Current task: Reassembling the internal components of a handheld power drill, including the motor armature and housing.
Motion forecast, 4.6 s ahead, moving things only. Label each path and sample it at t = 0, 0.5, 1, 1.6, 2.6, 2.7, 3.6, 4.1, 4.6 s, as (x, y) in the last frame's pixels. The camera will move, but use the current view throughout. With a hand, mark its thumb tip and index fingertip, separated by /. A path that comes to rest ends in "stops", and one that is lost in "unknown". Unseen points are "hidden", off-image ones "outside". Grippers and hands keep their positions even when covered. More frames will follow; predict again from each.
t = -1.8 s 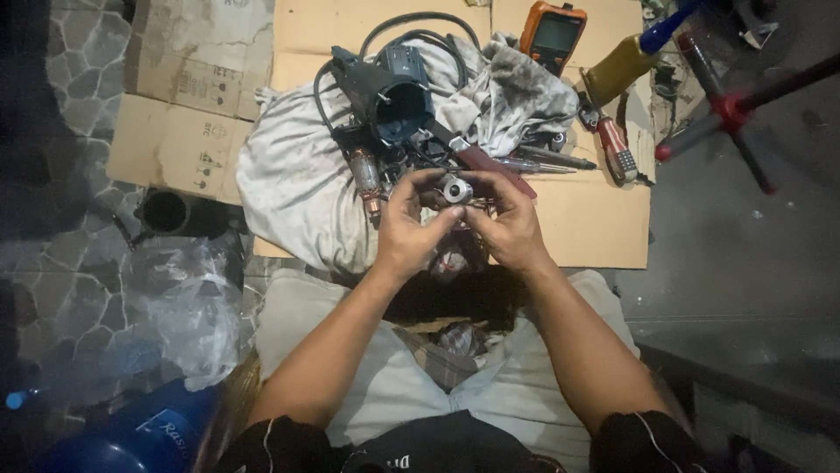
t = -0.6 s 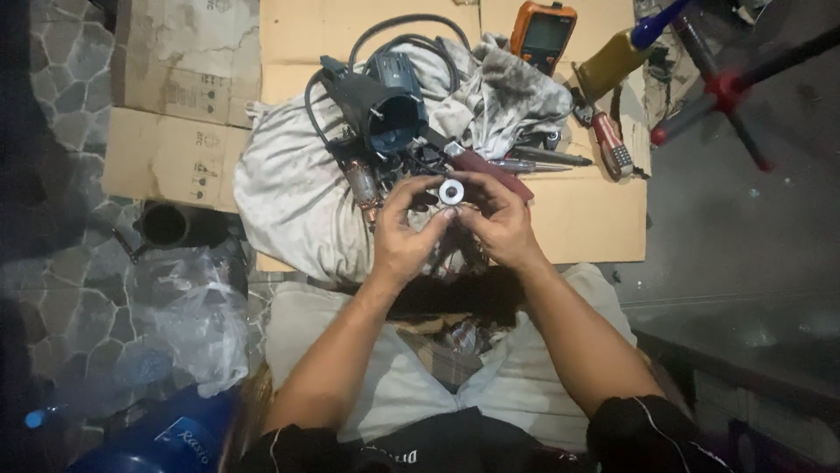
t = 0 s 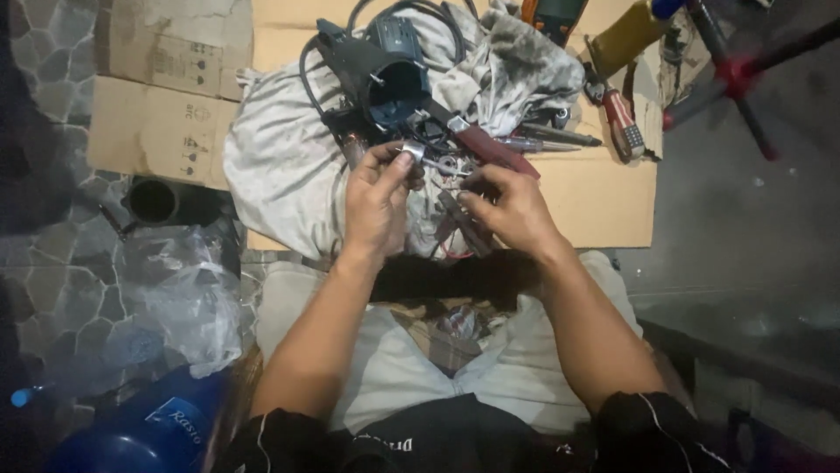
silver metal cylinder with shaft: (415, 155) (424, 161) (433, 170) (453, 180) (470, 184) (465, 181) (447, 171) (426, 172) (425, 171)
dark sandpaper strip: (462, 222) (453, 206) (478, 210) (475, 205) hidden hidden (481, 178) (476, 209) (520, 165)
left hand: (408, 157)/(403, 145) (415, 161)/(412, 150) (421, 169)/(416, 162) (444, 184)/(432, 171) (469, 193)/(455, 177) (462, 191)/(449, 176) (448, 177)/(432, 162) (426, 175)/(413, 162) (422, 175)/(412, 167)
right hand: (469, 205)/(467, 190) (470, 214)/(467, 196) (477, 192)/(480, 171) (479, 183)/(485, 161) (486, 174)/(491, 148) (486, 165)/(486, 141) (484, 179)/(487, 167) (508, 155)/(546, 117) (465, 228)/(457, 211)

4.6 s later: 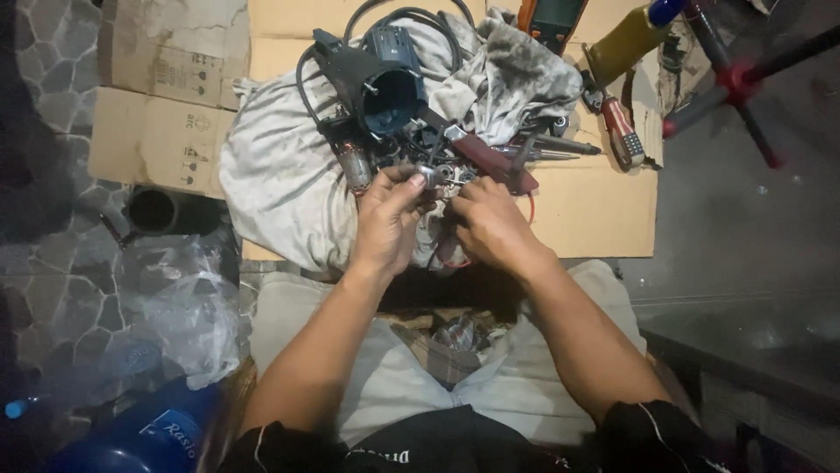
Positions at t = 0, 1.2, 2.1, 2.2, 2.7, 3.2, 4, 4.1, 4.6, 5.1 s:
silver metal cylinder with shaft: (424, 175) (454, 188) (460, 191) (457, 187) (465, 196) (464, 195) (460, 195) (465, 197) (461, 196) (457, 198)
dark sandpaper strip: (518, 168) (474, 187) (468, 192) (470, 199) (466, 195) (468, 197) (471, 206) (472, 204) (470, 210) (469, 211)
left hand: (422, 179)/(412, 171) (449, 201)/(438, 183) (466, 214)/(453, 192) (463, 211)/(451, 193) (472, 217)/(461, 199) (474, 220)/(461, 201) (453, 203)/(451, 190) (460, 217)/(453, 199) (450, 203)/(453, 192) (444, 197)/(447, 187)
right hand: (465, 232)/(456, 215) (469, 199)/(473, 176) (472, 191)/(463, 176) (472, 191)/(464, 176) (475, 194)/(470, 182) (473, 196)/(469, 183) (475, 199)/(473, 191) (473, 202)/(472, 189) (476, 202)/(475, 197) (473, 203)/(471, 196)

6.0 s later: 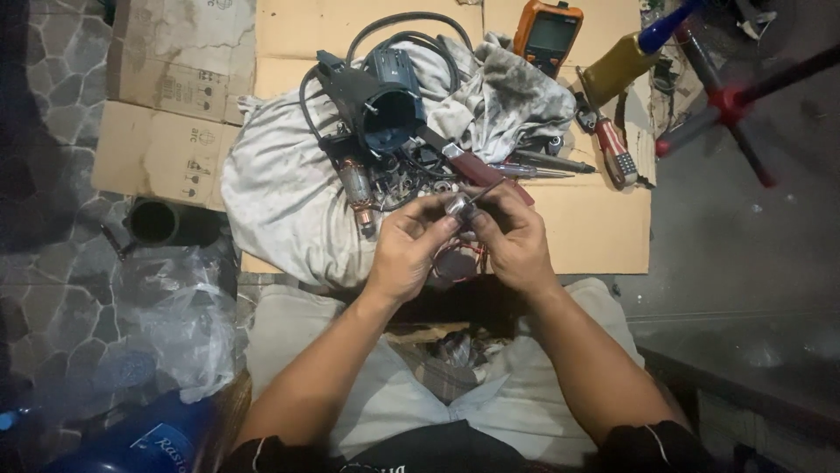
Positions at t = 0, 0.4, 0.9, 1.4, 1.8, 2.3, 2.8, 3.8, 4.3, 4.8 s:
left hand: (456, 225)/(451, 201) (453, 224)/(452, 206) (462, 229)/(460, 209) (459, 228)/(461, 214) (468, 234)/(463, 221) (464, 224)/(467, 217) (455, 223)/(462, 214) (443, 216)/(456, 204) (449, 223)/(457, 205) (465, 232)/(456, 212)
right hand: (471, 215)/(463, 199) (476, 217)/(473, 207) (467, 220)/(471, 211) (470, 216)/(474, 212) (473, 220)/(481, 217) (481, 217)/(486, 216) (481, 216)/(484, 212) (474, 217)/(480, 214) (469, 223)/(462, 191) (473, 223)/(466, 197)

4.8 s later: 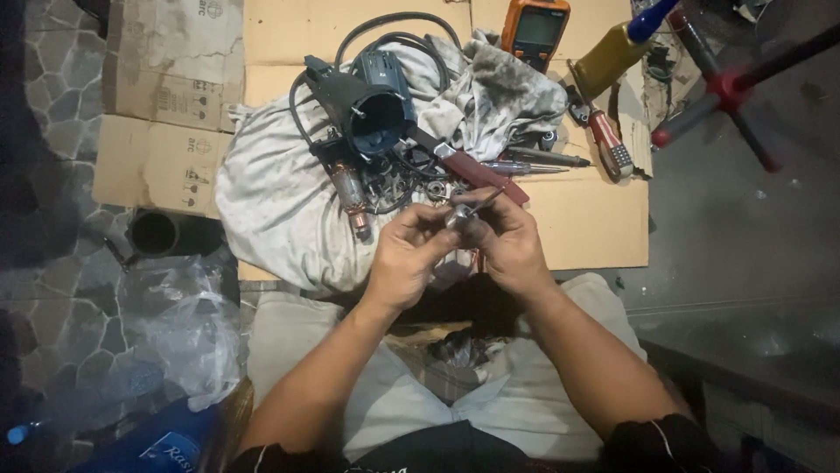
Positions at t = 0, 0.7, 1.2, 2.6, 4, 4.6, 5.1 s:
left hand: (459, 234)/(450, 214) (466, 238)/(453, 219) (456, 234)/(446, 220) (438, 222)/(460, 221) (452, 224)/(444, 214) (451, 228)/(447, 217) (437, 223)/(447, 215)
right hand: (467, 225)/(460, 199) (470, 213)/(459, 199) (466, 216)/(465, 204) (475, 219)/(471, 209) (468, 221)/(466, 210) (469, 218)/(466, 212) (482, 213)/(479, 211)

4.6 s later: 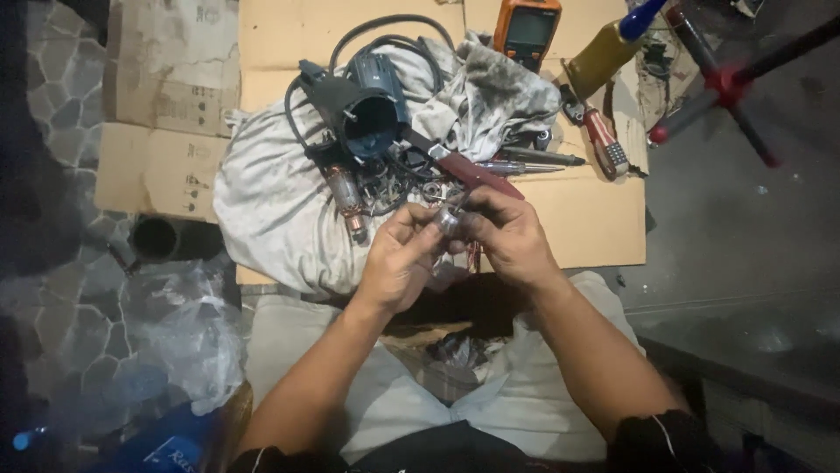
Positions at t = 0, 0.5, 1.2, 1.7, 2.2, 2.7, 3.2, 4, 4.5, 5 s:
silver metal cylinder with shaft: (448, 219) (452, 224) (430, 207) (432, 200) (432, 198) (431, 202) (435, 211) (431, 218) (435, 214) (432, 220)
dark sandpaper strip: (462, 230) (470, 234) (498, 179) (484, 173) stops
left hand: (442, 228)/(438, 218) (428, 224)/(438, 216) (433, 224)/(421, 193) (437, 220)/(420, 185) (440, 219)/(422, 185) (441, 220)/(423, 183) (443, 229)/(430, 194) (446, 232)/(432, 189) (450, 237)/(443, 206) (456, 240)/(444, 204)
right hand: (460, 218)/(457, 212) (473, 213)/(470, 210) (493, 174)/(502, 136) (453, 217)/(453, 203) (464, 209)/(451, 214) (453, 221)/(453, 210) (466, 205)/(462, 219) (461, 212)/(460, 220) (466, 208)/(461, 221) (457, 214)/(454, 230)

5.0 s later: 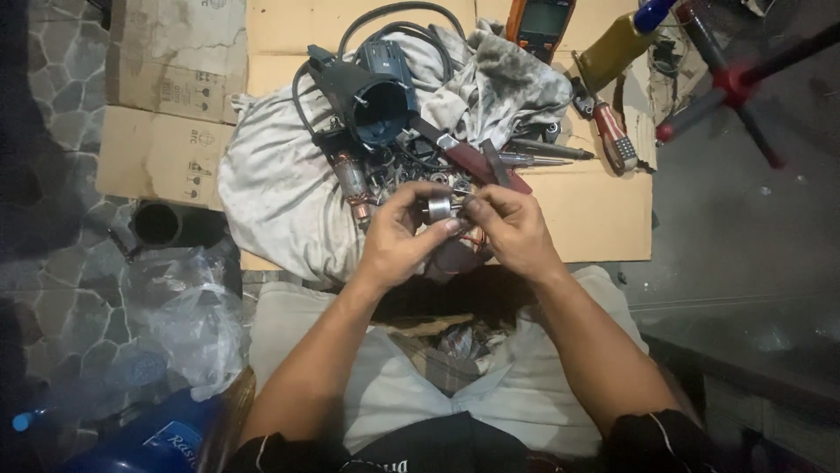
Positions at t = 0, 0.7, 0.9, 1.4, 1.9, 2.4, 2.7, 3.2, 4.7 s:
silver metal cylinder with shaft: (441, 208) (440, 207) (445, 200) (453, 203) (496, 149) (502, 135) (509, 140) (517, 147) (513, 157)
dark sandpaper strip: (496, 166) (496, 166) (496, 166) (496, 166) (496, 166) (496, 166) (496, 166) (496, 166) (533, 179)
motor armature with black gear housing: (349, 172) (349, 172) (349, 172) (349, 172) (349, 172) (348, 179) (338, 171) (323, 170) (399, 175)
left hand: (466, 228)/(454, 192) (463, 228)/(456, 196) (447, 214)/(439, 189) (463, 231)/(448, 175) (292, 157)/(273, 137) (339, 165)/(315, 167) (347, 172)/(324, 174) (327, 168)/(317, 179) (383, 177)/(393, 165)
right hand: (467, 203)/(463, 219) (474, 198)/(469, 231) (471, 206)/(465, 205) (490, 189)/(477, 215) (522, 155)/(510, 159) (520, 144)/(513, 131) (532, 141)/(519, 125) (516, 146)/(527, 125) (558, 128)/(577, 105)

